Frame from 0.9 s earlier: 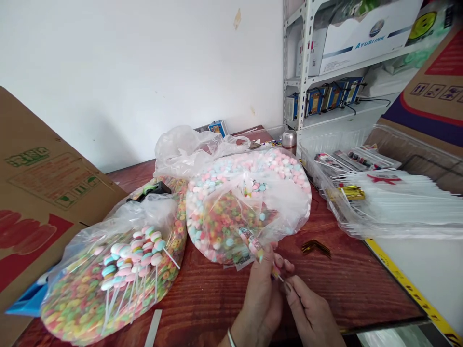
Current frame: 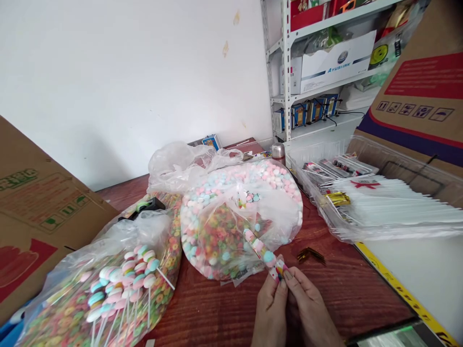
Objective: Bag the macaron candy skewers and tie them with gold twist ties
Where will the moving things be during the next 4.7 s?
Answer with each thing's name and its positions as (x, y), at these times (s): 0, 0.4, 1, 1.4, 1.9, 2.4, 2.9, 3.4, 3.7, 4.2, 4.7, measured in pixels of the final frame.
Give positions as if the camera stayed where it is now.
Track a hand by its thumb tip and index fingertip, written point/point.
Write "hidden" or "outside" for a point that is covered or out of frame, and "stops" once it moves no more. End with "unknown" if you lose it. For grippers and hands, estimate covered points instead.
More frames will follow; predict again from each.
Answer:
macaron candy skewer in printed wrapper: (262, 251) (259, 257) (269, 266) (257, 259) (259, 258) (252, 252) (250, 248) (265, 248) (279, 250) (276, 243) (274, 239)
gold twist tie: hidden hidden hidden hidden hidden hidden hidden (307, 228) (262, 255) (269, 258) (270, 246)
left hand: (285, 279)/(285, 262) (275, 276)/(279, 271) (279, 284)/(283, 283) (267, 274)/(269, 273) (267, 275)/(267, 284) (257, 267)/(258, 273) (249, 265)/(251, 270) (252, 263)/(255, 262) (261, 263)/(268, 263) (265, 259)/(268, 260) (265, 260)/(271, 259)
right hand: (284, 275)/(280, 279) (281, 283)/(273, 291) (290, 286)/(289, 302) (320, 268)/(319, 276) (315, 241)/(307, 234) (308, 230)/(302, 224) (313, 237)/(310, 232) (311, 237)/(309, 241) (270, 267)/(269, 278) (271, 265)/(272, 272) (273, 260)/(271, 265)

